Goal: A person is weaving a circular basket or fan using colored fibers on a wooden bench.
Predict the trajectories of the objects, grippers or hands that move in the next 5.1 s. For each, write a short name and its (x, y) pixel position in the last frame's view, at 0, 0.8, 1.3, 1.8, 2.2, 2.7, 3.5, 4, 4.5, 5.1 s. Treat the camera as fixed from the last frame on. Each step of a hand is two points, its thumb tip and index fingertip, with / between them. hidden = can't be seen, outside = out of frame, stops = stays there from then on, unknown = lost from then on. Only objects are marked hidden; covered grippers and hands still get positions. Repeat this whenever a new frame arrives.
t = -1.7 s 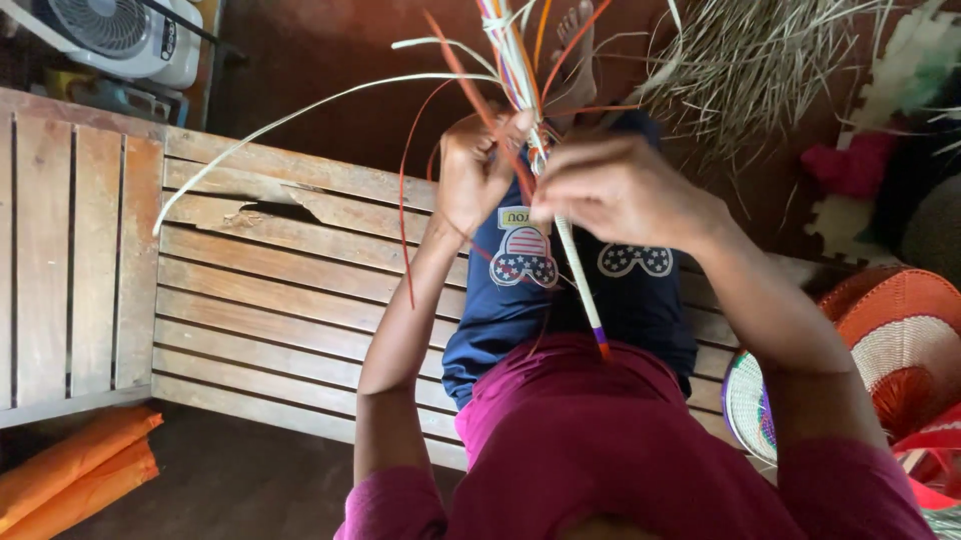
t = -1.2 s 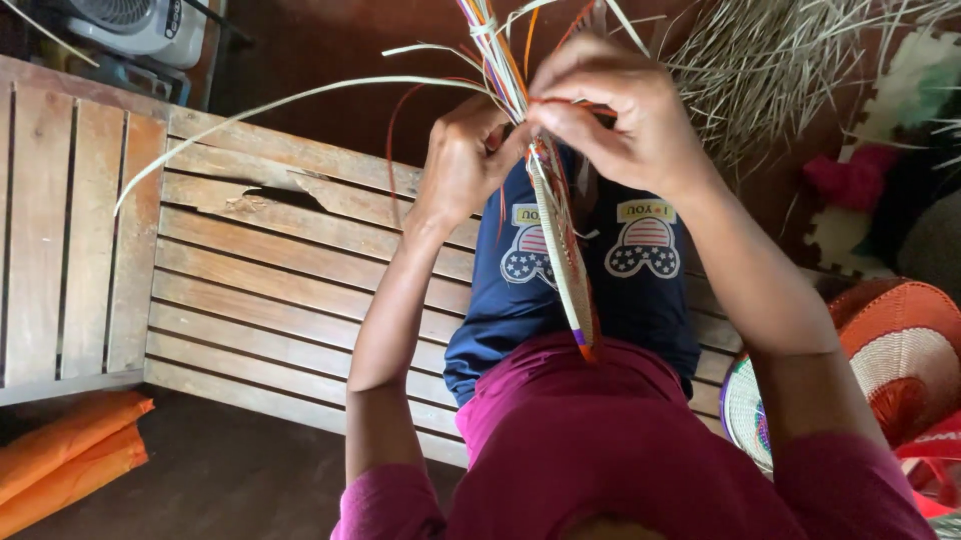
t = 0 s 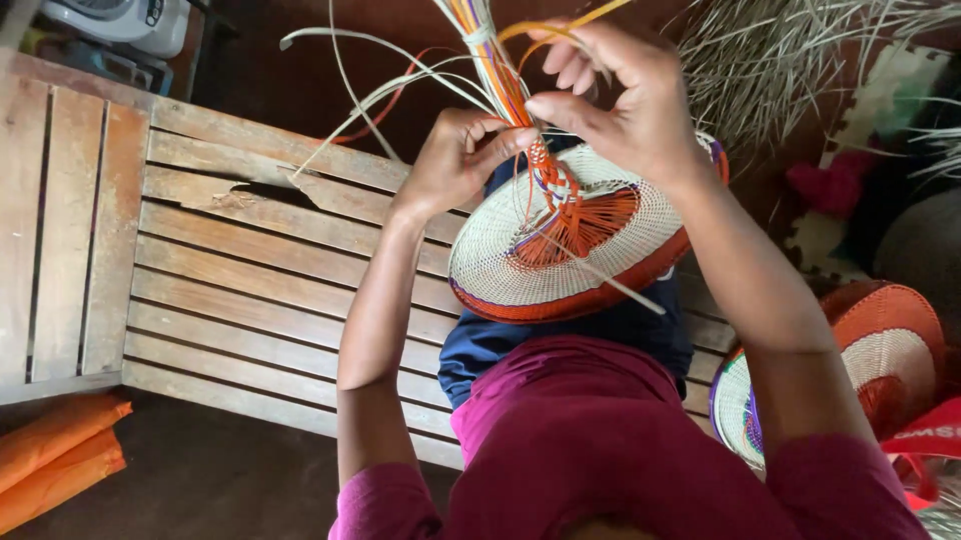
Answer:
round orange and cream woven fan with fiber handle: (578, 225) (587, 223) (660, 224) (652, 234) (629, 231) (614, 240) (562, 251) (516, 237) (525, 225) (542, 230)
left hand: (533, 139)/(544, 135) (572, 130)/(572, 117) (639, 135)/(662, 125) (626, 110)/(620, 117) (598, 120)/(585, 120) (564, 127)/(530, 152) (514, 142)/(498, 159) (463, 134)/(474, 141) (490, 145)/(448, 164) (514, 121)/(475, 159)
right hand: (528, 102)/(538, 34) (583, 89)/(626, 113) (727, 90)/(805, 37) (625, 159)/(638, 169) (599, 155)/(620, 141) (592, 62)/(596, 71) (531, 140)/(523, 131) (521, 120)/(508, 113) (501, 123)/(504, 138) (551, 194)/(544, 196)

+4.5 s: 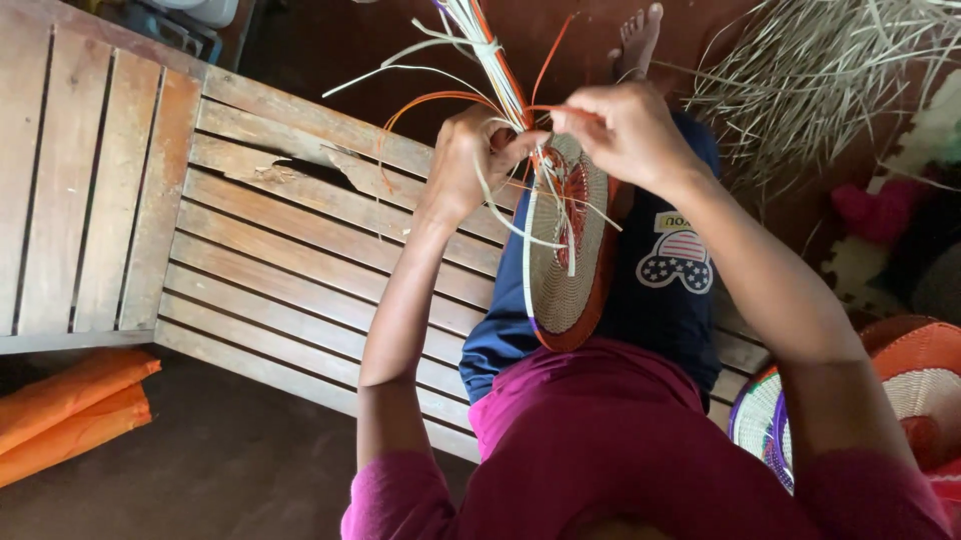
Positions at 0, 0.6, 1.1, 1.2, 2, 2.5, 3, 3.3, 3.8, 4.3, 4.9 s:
round orange and cream woven fan with fiber handle: (569, 225) (591, 232) (618, 223) (632, 220) (661, 230) (675, 242) (721, 268) (692, 288) (645, 266) (594, 251) (581, 243)
left hand: (544, 141)/(498, 157) (577, 119)/(531, 154) (612, 136)/(612, 110) (619, 143)/(619, 119) (655, 120)/(609, 148) (698, 155)/(674, 149) (707, 160)/(723, 145) (674, 108)/(629, 143) (627, 158)/(613, 137) (570, 138)/(554, 157) (549, 127)/(499, 154)
right hand: (556, 120)/(558, 135) (602, 196)/(595, 198) (627, 114)/(661, 138) (627, 120)/(622, 135) (681, 180)/(681, 184) (727, 121)/(721, 140) (784, 112)/(799, 36) (596, 267)/(613, 259) (645, 134)/(633, 134) (589, 97)/(580, 67) (549, 130)/(559, 134)

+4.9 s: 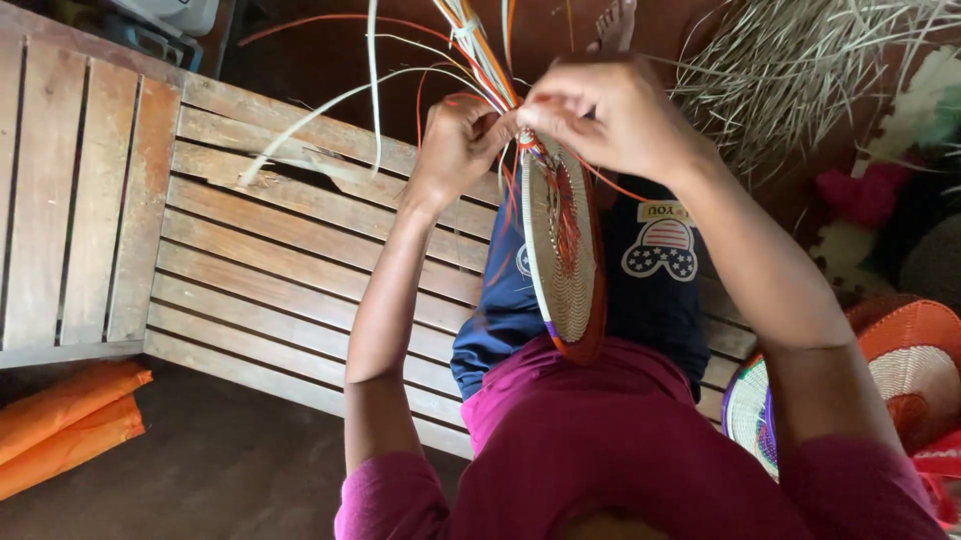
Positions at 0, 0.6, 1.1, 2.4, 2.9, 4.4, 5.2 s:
round orange and cream woven fan with fiber handle: (562, 233) (567, 213) (611, 234) (661, 237) (668, 237) (704, 255) (599, 258)
left hand: (525, 118)/(477, 147) (529, 119)/(546, 109) (586, 147)/(590, 120) (674, 156)/(666, 134) (675, 135)/(637, 156) (665, 120)/(662, 123) (558, 126)/(531, 155)
right hand: (522, 120)/(533, 124) (569, 39)/(545, 52) (577, 145)/(581, 144) (695, 88)/(736, 139) (700, 96)/(706, 93) (722, 118)/(699, 101) (558, 87)/(525, 83)

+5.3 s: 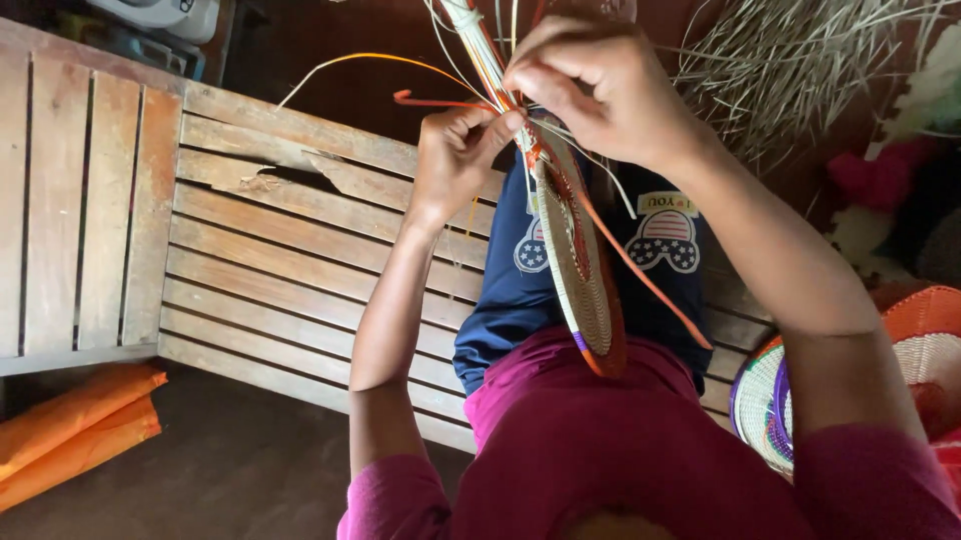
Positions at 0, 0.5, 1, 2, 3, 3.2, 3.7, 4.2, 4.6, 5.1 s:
round orange and cream woven fan with fiber handle: (574, 247) (571, 244) (573, 246) (583, 231) (589, 229) (583, 231) (584, 228) (633, 216) (629, 213) (689, 212)
left hand: (518, 119)/(517, 135) (515, 116)/(530, 110) (524, 110)/(498, 143) (566, 137)/(568, 130) (578, 131)/(575, 123) (571, 120)/(555, 128) (593, 119)/(539, 134) (621, 91)/(620, 75) (624, 83)/(573, 115) (681, 92)/(662, 109)
right hand: (515, 68)/(511, 91) (514, 93)/(543, 107) (534, 141)/(537, 140) (602, 123)/(659, 155) (597, 84)/(598, 104) (609, 140)/(593, 144) (630, 93)/(605, 105) (656, 76)/(674, 94) (625, 120)/(653, 110) (740, 110)/outside

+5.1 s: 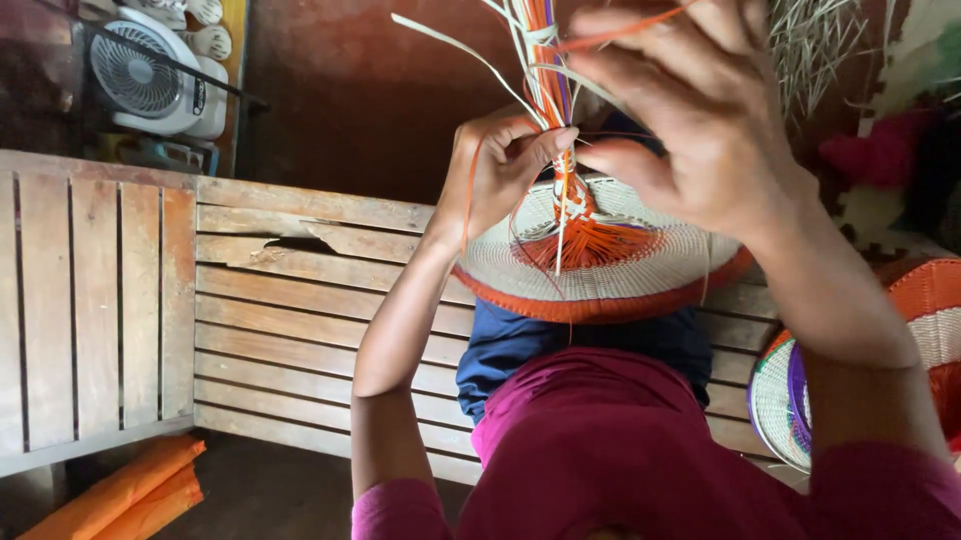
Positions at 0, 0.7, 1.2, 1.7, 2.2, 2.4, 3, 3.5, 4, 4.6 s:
round orange and cream woven fan with fiber handle: (590, 241) (626, 238) (613, 254) (570, 271) (518, 289) (535, 287) (520, 272) (513, 278) (498, 270) (534, 257)
left hand: (572, 136)/(565, 151) (611, 147)/(574, 154) (576, 138)/(582, 133) (518, 168)/(528, 151) (445, 219)/(427, 202) (464, 204)/(442, 189) (445, 179)/(446, 184) (435, 166)/(437, 188) (439, 178)/(421, 210) (472, 179)/(471, 163)
right hand: (578, 160)/(574, 55) (636, 103)/(656, 125) outside/(697, 96) (397, 44)/(399, 62) (456, 224)/(449, 195) (464, 215)/(475, 199) (445, 178)/(451, 172) (434, 254)/(445, 246) (415, 171)/(398, 156) (477, 187)/(493, 188)

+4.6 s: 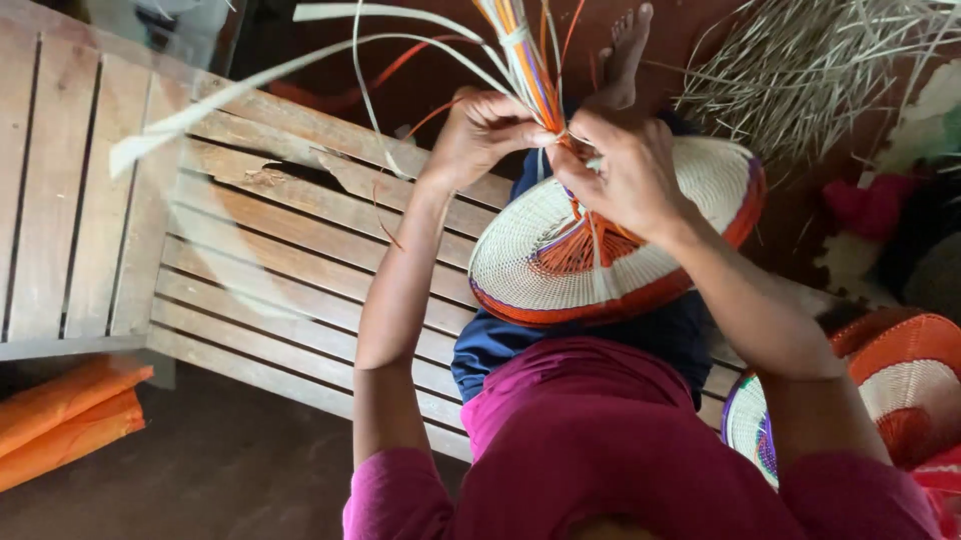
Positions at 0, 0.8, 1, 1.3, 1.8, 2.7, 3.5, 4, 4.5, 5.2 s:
round orange and cream woven fan with fiber handle: (601, 237) (655, 243) (664, 244) (670, 244) (685, 249) (722, 260) (730, 263) (695, 260) (665, 255) (622, 258)
left hand: (555, 140)/(558, 122) (679, 124)/(699, 96) (690, 125)/(707, 99) (696, 110)/(700, 124) (722, 152)/(738, 109) (800, 139)/(721, 159) (753, 140)/(761, 117) (724, 141)/(729, 121) (663, 120)/(648, 125) (618, 122)/(612, 108)
right hand: (555, 150)/(571, 155) (728, 102)/(731, 81) (729, 97)/(726, 102) (715, 121)/(699, 138) (767, 74)/(788, 31) (951, 116)/(858, 114) (803, 83)/(816, 98) (692, 176)/(708, 173) (685, 138)/(665, 130) (617, 149)/(630, 132)

